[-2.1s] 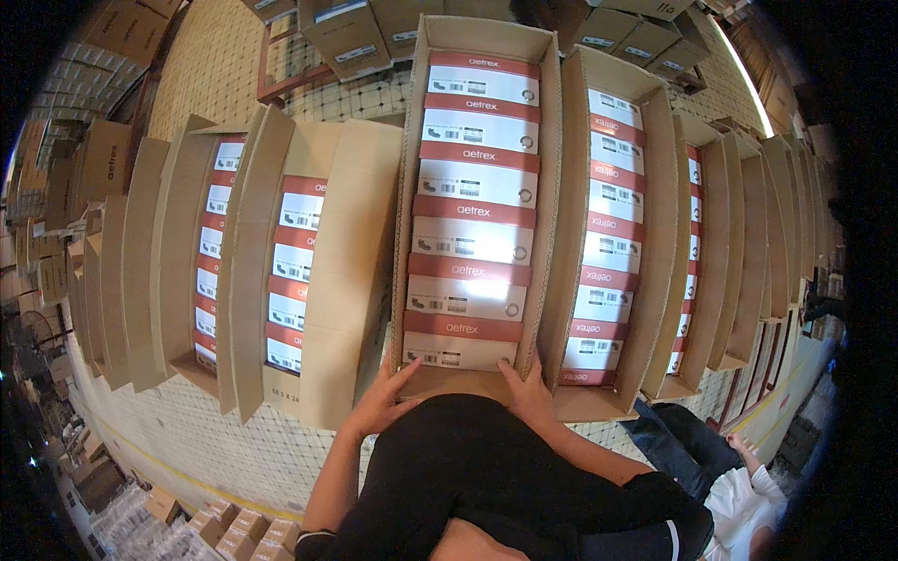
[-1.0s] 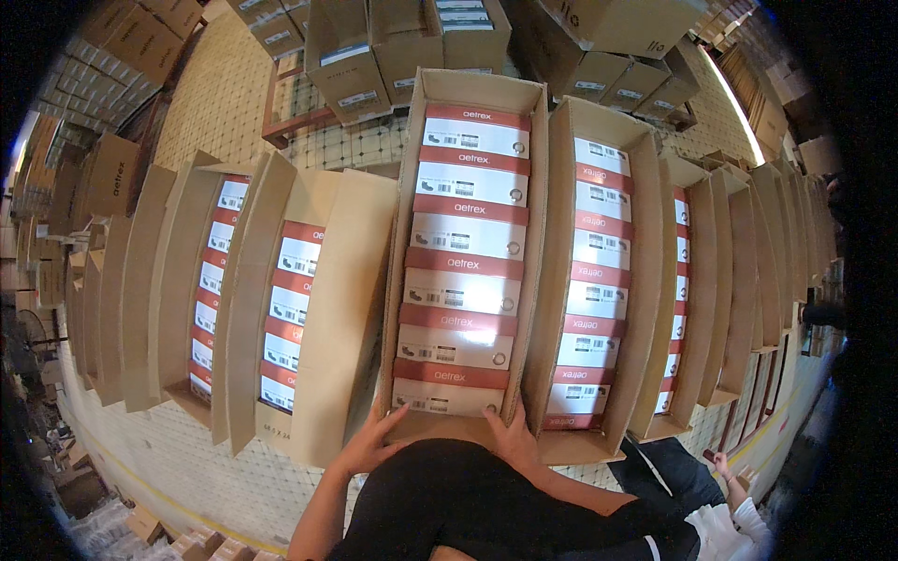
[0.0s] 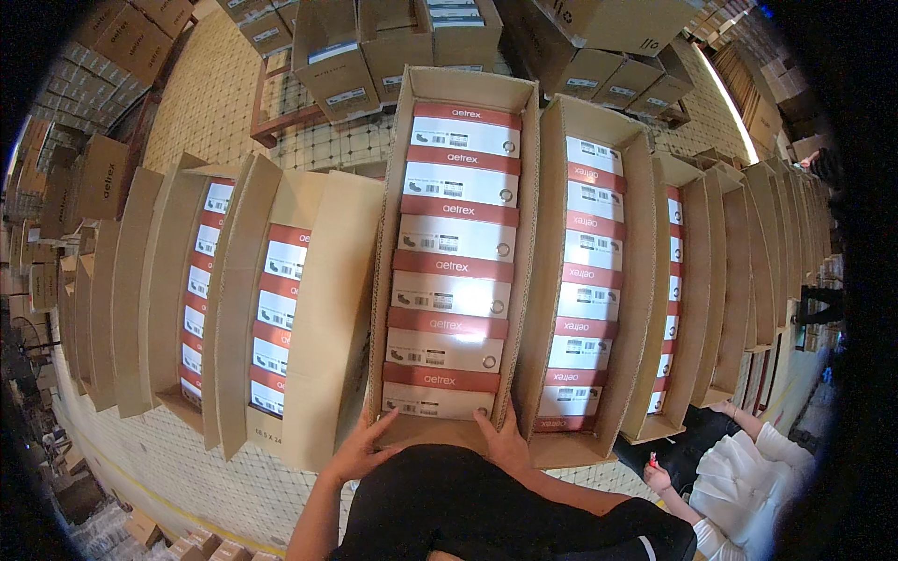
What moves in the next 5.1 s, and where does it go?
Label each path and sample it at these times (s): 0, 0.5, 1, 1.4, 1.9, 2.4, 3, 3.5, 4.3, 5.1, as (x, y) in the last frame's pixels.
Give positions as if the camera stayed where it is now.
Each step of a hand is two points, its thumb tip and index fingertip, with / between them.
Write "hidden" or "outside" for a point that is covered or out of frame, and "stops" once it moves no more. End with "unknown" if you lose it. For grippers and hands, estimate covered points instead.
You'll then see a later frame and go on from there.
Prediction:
left hand: (401, 452)/(398, 407) (400, 451)/(400, 410) (403, 443)/(399, 401) (405, 439)/(397, 395) (407, 438)/(399, 392) (409, 434)/(400, 387) (394, 408)/(392, 369) (401, 405)/(396, 363) (401, 419)/(394, 358) (405, 448)/(388, 398)
right hand: (487, 434)/(474, 411) (488, 438)/(478, 409) (496, 426)/(481, 397) (486, 442)/(486, 395) (481, 443)/(489, 390) (483, 442)/(491, 388) (463, 423)/(477, 387) (473, 416)/(478, 396) (473, 418)/(479, 398) (479, 440)/(488, 421)

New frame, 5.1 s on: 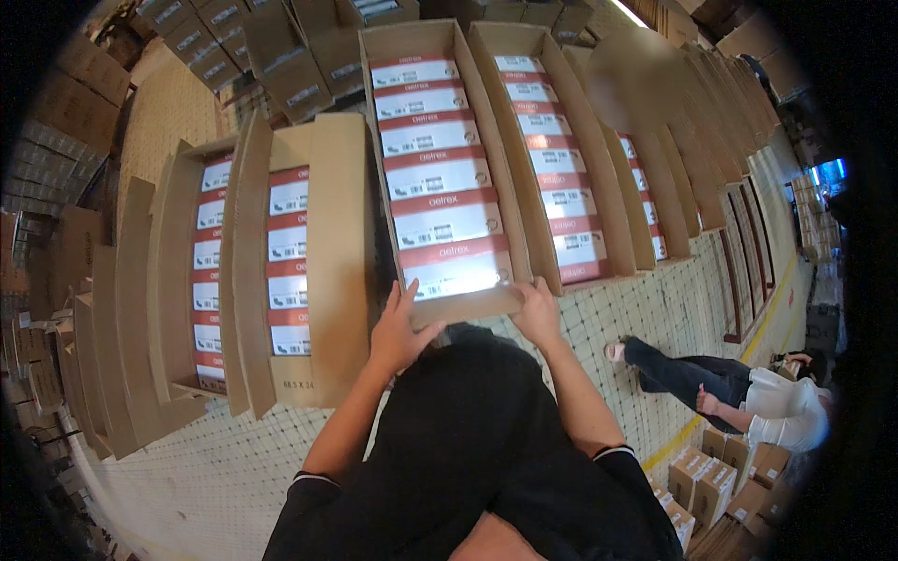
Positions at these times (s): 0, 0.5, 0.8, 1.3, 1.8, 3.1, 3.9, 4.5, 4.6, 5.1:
left hand: (443, 326)/(411, 279) (441, 327)/(409, 283) (441, 325)/(410, 285) (418, 324)/(401, 311) (419, 323)/(407, 321) (415, 324)/(405, 326) (411, 314)/(398, 323) stops
right hand: (511, 311)/(513, 286) (511, 319)/(523, 294) (515, 313)/(527, 293) (518, 305)/(533, 289) (522, 305)/(526, 293) (526, 304)/(528, 298) (502, 272)/(503, 245) (501, 282)/(503, 263) stops

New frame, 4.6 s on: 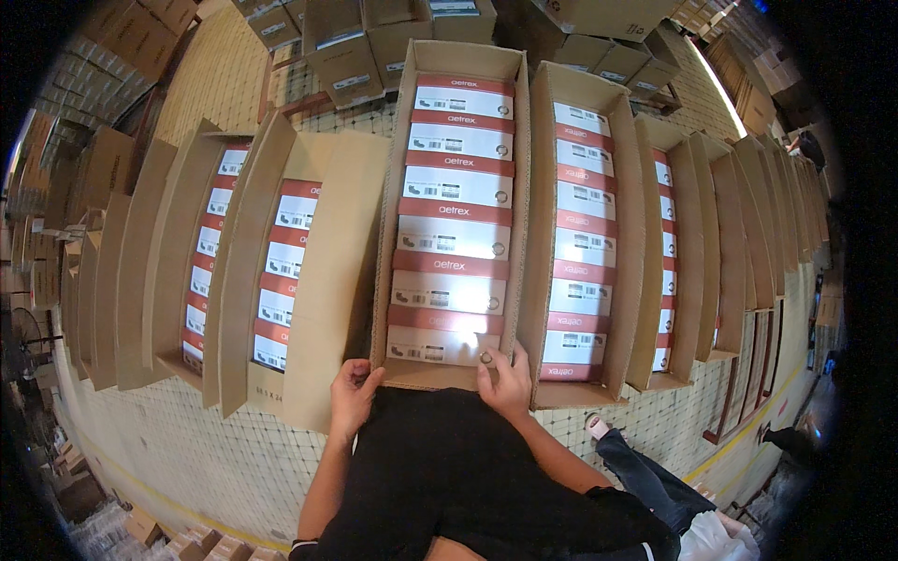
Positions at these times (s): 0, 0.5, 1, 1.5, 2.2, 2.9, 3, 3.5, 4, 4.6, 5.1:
long cardboard carton of red and white shoeboxes: (300, 272) (300, 272) (300, 272) (300, 272) (300, 272) (300, 272) (300, 272) (300, 272) (300, 272) (312, 276) (331, 273)
left hand: (381, 370)/(371, 367) (381, 373)/(373, 366) (379, 373)/(373, 361) (378, 375)/(372, 361) (395, 392)/(380, 364) (279, 474)/(275, 465) (289, 489)/(288, 481) (351, 549)/(352, 539) (332, 548)/(331, 538) (268, 477)/(267, 465) (300, 373)/(289, 346)
right hand: (481, 367)/(490, 348) (482, 369)/(491, 352) (482, 369)/(491, 352) (482, 368)/(490, 352) (485, 364)/(493, 349) (436, 494)/(445, 492) (430, 531)/(426, 530) (436, 516)/(445, 504) (433, 540)/(437, 540) (309, 414)/(305, 395) (341, 423)/(354, 407)

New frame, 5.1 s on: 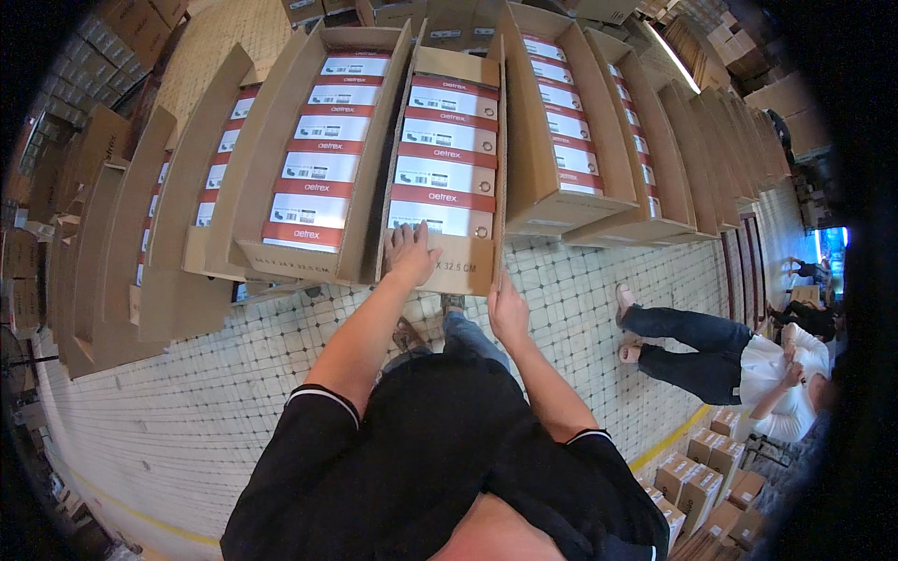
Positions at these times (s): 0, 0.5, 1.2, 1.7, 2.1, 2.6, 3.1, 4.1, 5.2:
long cardboard carton of red and white shoeboxes: (443, 164) (440, 181) (453, 149) (461, 120) (461, 127) (451, 182) (452, 193) (450, 190) (455, 184)
left hand: (438, 244)/(420, 219) (410, 301)/(395, 282) (412, 184)/(381, 175) (444, 80)/(413, 73) (444, 96)/(411, 88) (415, 286)/(392, 284) (407, 304)/(403, 285) (414, 299)/(397, 271) (418, 300)/(394, 267)
right hand: (491, 288)/(503, 266) (491, 302)/(501, 277) (527, 194)/(533, 181) (553, 95)/(561, 93) (552, 109)/(562, 108) (505, 289)/(517, 284) (501, 300)/(503, 304) (498, 283)/(516, 269) (512, 278)/(521, 266)

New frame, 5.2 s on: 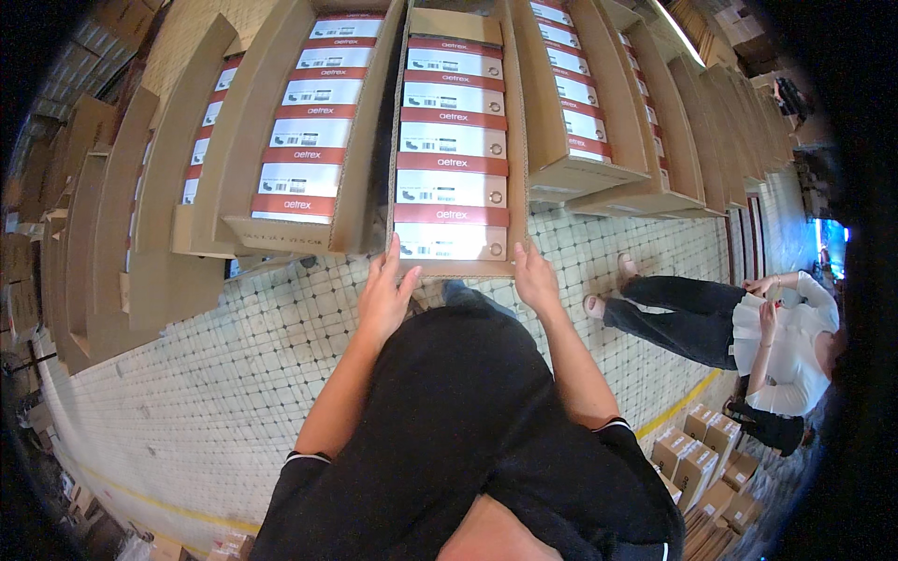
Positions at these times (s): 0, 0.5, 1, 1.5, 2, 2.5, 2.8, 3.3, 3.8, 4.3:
left hand: (417, 271)/(390, 236) (419, 272)/(399, 235) (421, 273)/(401, 238) (418, 274)/(400, 241) (417, 276)/(398, 242) (418, 276)/(400, 242) (416, 276)/(398, 240) (415, 280)/(399, 243) (415, 282)/(399, 246) (409, 288)/(398, 251)
right hand: (517, 247)/(526, 234) (520, 244)/(526, 229) (516, 248)/(526, 237) (510, 255)/(522, 244) (509, 255)/(522, 241) (509, 256)/(524, 242) (509, 257)/(524, 243) (508, 258)/(525, 242) (505, 260)/(519, 244) (500, 267)/(517, 245)

